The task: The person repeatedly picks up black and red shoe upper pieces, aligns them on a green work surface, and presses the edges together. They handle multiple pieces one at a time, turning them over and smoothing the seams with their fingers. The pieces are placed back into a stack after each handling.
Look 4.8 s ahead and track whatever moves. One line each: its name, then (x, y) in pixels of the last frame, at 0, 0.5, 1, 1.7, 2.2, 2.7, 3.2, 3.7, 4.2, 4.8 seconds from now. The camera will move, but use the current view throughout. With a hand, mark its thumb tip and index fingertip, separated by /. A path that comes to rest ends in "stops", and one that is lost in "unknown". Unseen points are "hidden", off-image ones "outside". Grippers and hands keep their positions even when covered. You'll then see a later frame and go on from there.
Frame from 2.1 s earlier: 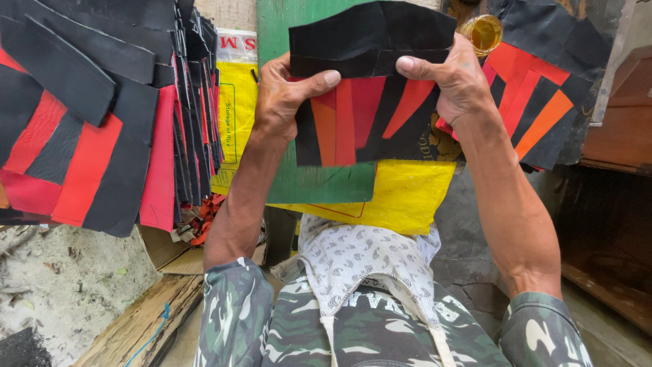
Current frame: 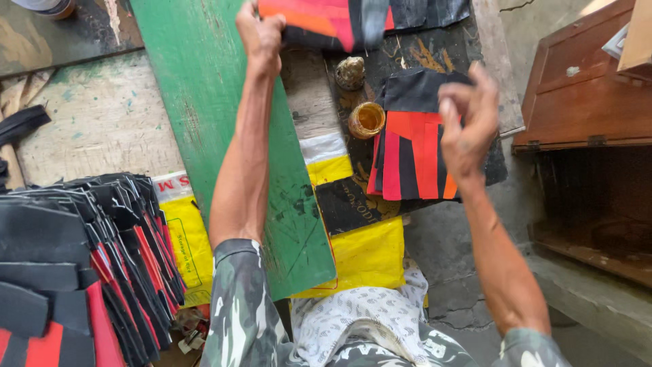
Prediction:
black shoe upper with red T shape and orange stripe: (422, 131) (422, 131) (422, 131) (430, 125) (319, 208) (288, 211) (290, 203) (252, 180) (263, 178) (269, 172)
left hand: (284, 4)/outside (278, 14)/outside outside (255, 182)/(255, 172) (300, 202)/(306, 176) (258, 221)/(254, 204) (242, 191)/(243, 193) (204, 243)/(200, 249) (254, 236)/(256, 231) (232, 173)/(189, 161)
right hand: (449, 99)/(475, 64) (389, 213)/(415, 160) (396, 203)/(414, 152) (440, 158)/(455, 134) (344, 289)/(320, 283) (317, 189)/(314, 131) (320, 168)/(315, 130) (355, 154)/(350, 147) (338, 183)/(322, 179) (318, 172)/(324, 126)

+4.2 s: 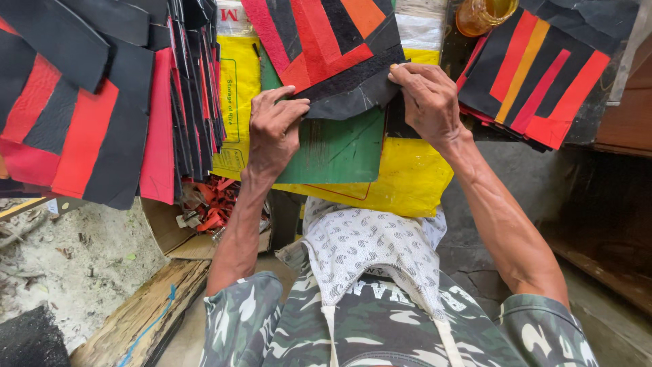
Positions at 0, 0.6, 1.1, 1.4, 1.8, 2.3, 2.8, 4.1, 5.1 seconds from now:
black shoe upper with red T shape and orange stripe: (330, 49) (331, 52) (331, 46) (326, 46) (316, 49) (317, 58) stops
left hand: (299, 114)/(304, 107) (290, 40)/(251, 3) (290, 53)/(268, 14) (284, 52)/(263, 18) (278, 62)/(254, 24) (287, 81)/(252, 28) stops
right hand: (407, 85)/(397, 69) (388, 66)/(417, 9) (525, 44)/(500, 17) (512, 37)/(490, 12) (550, 35)/(516, 24) (395, 120)/(394, 48) (397, 114)/(393, 42) (403, 104)/(387, 34) (413, 89)/(391, 37)

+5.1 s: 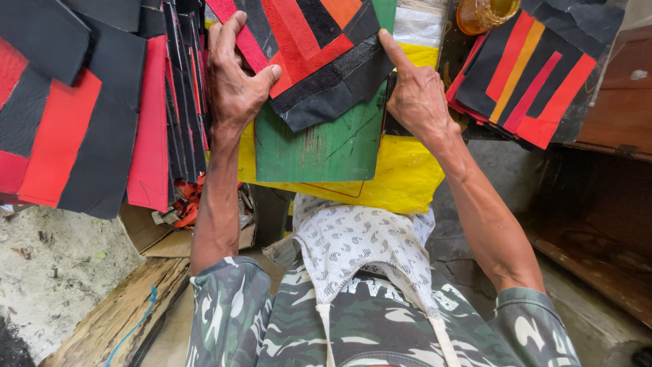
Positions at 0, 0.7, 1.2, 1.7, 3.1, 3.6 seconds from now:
black shoe upper with red T shape and orange stripe: (312, 48) (311, 47) (311, 48) (311, 47) (319, 31) (324, 30)
left hand: (277, 73)/(243, 15) (277, 71)/(242, 14) (274, 67)/(239, 9) (277, 69)/(243, 12) (283, 72)/(246, 2) (282, 61)/outside
right hand: (407, 85)/(388, 30) (387, 108)/(366, 56) (396, 98)/(376, 50) (368, 112)/(342, 57) (471, 80)/(459, 57) (383, 141)/(372, 71)

